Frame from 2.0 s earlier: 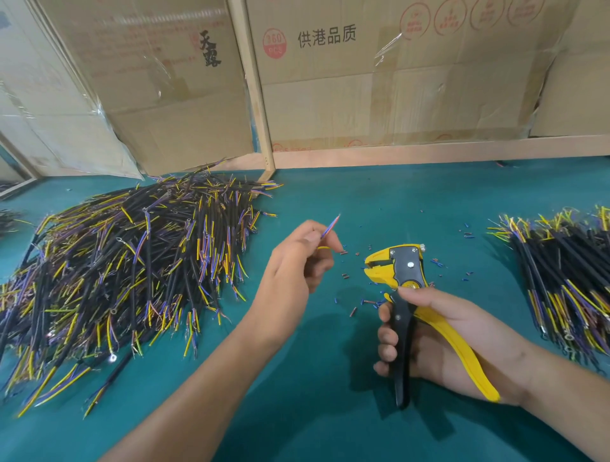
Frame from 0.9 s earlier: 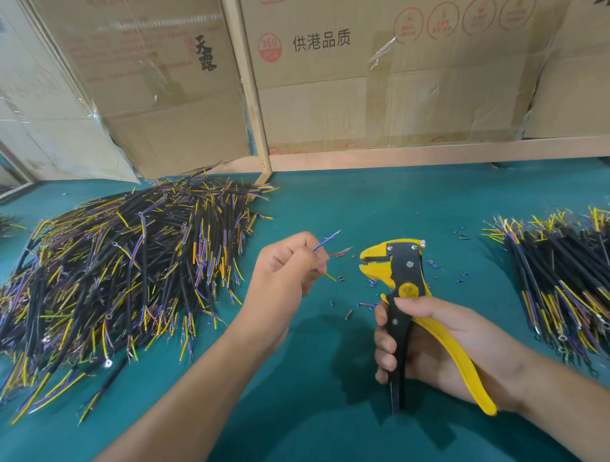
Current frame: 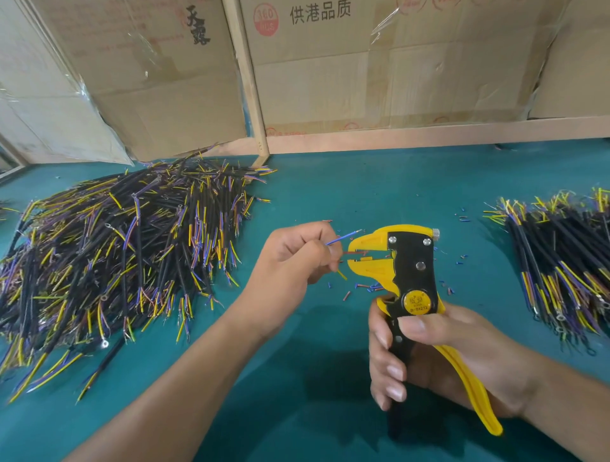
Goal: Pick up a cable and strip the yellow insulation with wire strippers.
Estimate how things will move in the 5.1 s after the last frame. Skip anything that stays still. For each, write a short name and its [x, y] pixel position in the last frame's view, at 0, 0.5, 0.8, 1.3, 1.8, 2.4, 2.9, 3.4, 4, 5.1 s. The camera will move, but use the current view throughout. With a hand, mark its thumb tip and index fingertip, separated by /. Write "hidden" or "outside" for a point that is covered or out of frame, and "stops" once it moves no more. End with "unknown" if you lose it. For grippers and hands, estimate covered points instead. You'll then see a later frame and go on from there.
yellow and black wire stripper: [417, 311] [421, 304] [408, 300] [409, 276] [400, 295] [404, 299] [410, 298] [411, 297] [412, 297] [420, 286]
short black three-wire cable: [307, 264] [308, 263] [307, 261] [296, 255] [297, 255] [299, 257] [300, 259] [302, 258] [302, 258] [296, 258]
left hand: [330, 256]/[337, 269] [336, 259]/[338, 270] [328, 255]/[335, 268] [323, 249]/[330, 261] [322, 253]/[328, 264] [326, 253]/[330, 265] [328, 254]/[332, 268] [328, 253]/[332, 266] [327, 256]/[331, 268] [332, 254]/[318, 277]
right hand: [391, 327]/[382, 341] [395, 305]/[392, 343] [402, 298]/[371, 318] [391, 283]/[353, 286] [374, 320]/[354, 319] [379, 319]/[359, 322] [382, 319]/[379, 330] [385, 313]/[377, 328] [385, 312]/[384, 329] [391, 298]/[410, 333]

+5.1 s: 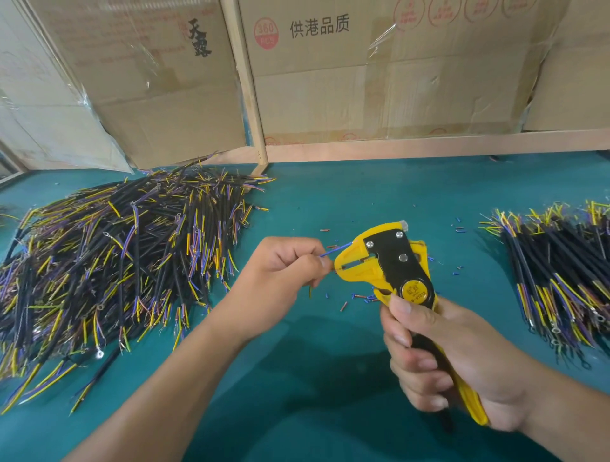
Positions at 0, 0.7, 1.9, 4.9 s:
yellow and black wire stripper: [416, 300] [413, 296] [405, 319] hidden
short black three-wire cable: [294, 270] [274, 264] [302, 273] [287, 267]
left hand: [329, 266]/[315, 289] [307, 258]/[290, 271] [333, 255]/[327, 283] [326, 256]/[306, 282]
right hand: [387, 312]/[406, 347] [386, 310]/[380, 326] [380, 334]/[373, 351] unknown

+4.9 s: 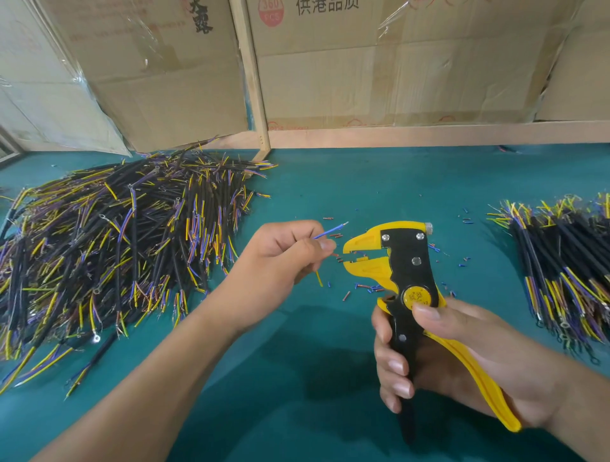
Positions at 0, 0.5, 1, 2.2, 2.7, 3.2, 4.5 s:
yellow and black wire stripper: hidden [444, 282] hidden hidden [421, 305] [418, 305] [423, 296]
short black three-wire cable: [291, 253] [273, 245] hidden hidden [304, 270] [304, 270] [288, 279]
left hand: [332, 243]/[310, 269] [314, 232]/[293, 256] unknown

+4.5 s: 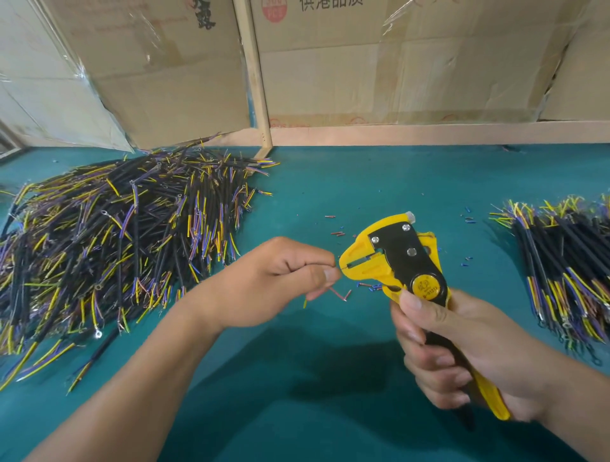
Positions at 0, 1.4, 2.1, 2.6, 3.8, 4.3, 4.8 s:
yellow and black wire stripper: [426, 295] [425, 282] [418, 281] [416, 281] [428, 296] [412, 282] [414, 282]
left hand: [338, 265]/[310, 295] [328, 280]/[317, 295] [324, 225]/[332, 259] [335, 228]/[354, 251] [500, 175]/[472, 201] [212, 210]/[212, 201] [250, 202]/[242, 212]
right hand: [403, 306]/[423, 345] [408, 273]/[388, 304] [399, 271]/[384, 299] [399, 271]/[383, 299] [396, 276]/[383, 302] [391, 268]/[367, 294] [390, 279]/[376, 306]

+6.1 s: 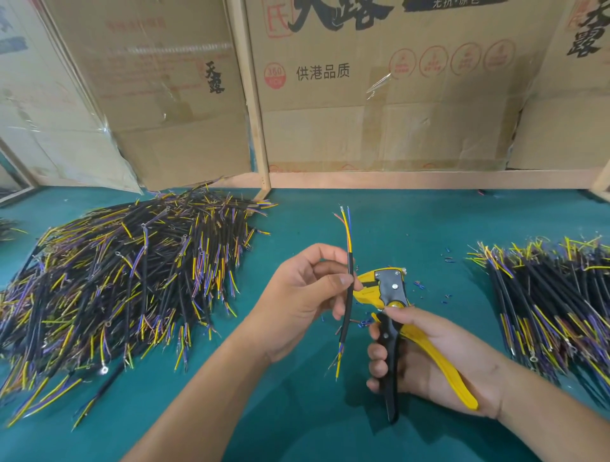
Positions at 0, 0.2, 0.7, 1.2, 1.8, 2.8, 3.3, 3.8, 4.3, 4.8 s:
yellow and black wire stripper: [396, 319] [395, 319] [395, 318] [395, 318] [394, 318] [394, 318] [394, 318] [393, 318] [394, 318] [436, 297]
short black three-wire cable: [350, 289] [344, 285] [325, 269] [331, 259] [326, 266] [313, 283] [314, 290] [308, 291] [319, 288] [347, 310]
left hand: [348, 279]/[349, 266] [341, 269]/[335, 252] [320, 255]/[324, 253] [332, 262]/[335, 253] [334, 257]/[339, 257] [337, 257]/[346, 250] [340, 260]/[341, 258] [337, 258]/[328, 264] [346, 256]/[338, 278] [377, 284]/[364, 299]
right hand: [377, 313]/[368, 339] [376, 312]/[367, 339] [378, 316]/[370, 341] [375, 317]/[368, 342] [375, 317]/[368, 343] [378, 313]/[367, 339] [377, 314]/[368, 339] [378, 316]/[369, 341] [377, 313]/[367, 339] [401, 301]/[386, 301]

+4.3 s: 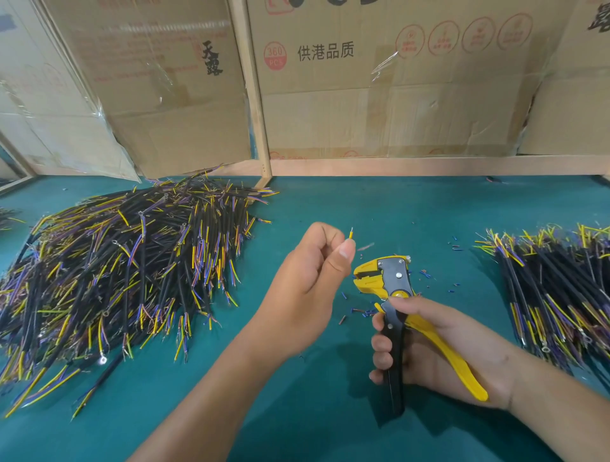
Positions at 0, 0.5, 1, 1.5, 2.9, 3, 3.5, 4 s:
yellow and black wire stripper: [400, 308] [447, 285] [439, 295] [436, 296] [411, 315] [411, 320] [416, 322] [429, 313]
short black three-wire cable: [322, 276] [352, 299] [364, 304] [363, 297] [327, 275] stops
left hand: [351, 242]/[343, 266] [384, 271]/[370, 287] [397, 287]/[385, 297] [394, 276]/[384, 293] [351, 249]/[344, 255] [349, 248]/[341, 252] [347, 241]/[337, 253] [350, 244]/[343, 251]
right hand: [383, 303]/[372, 328] [409, 290]/[393, 289] [394, 294]/[397, 315] [396, 298]/[395, 317] [381, 335]/[376, 338] [380, 342]/[375, 345] [386, 341]/[385, 347] [388, 321]/[409, 352]

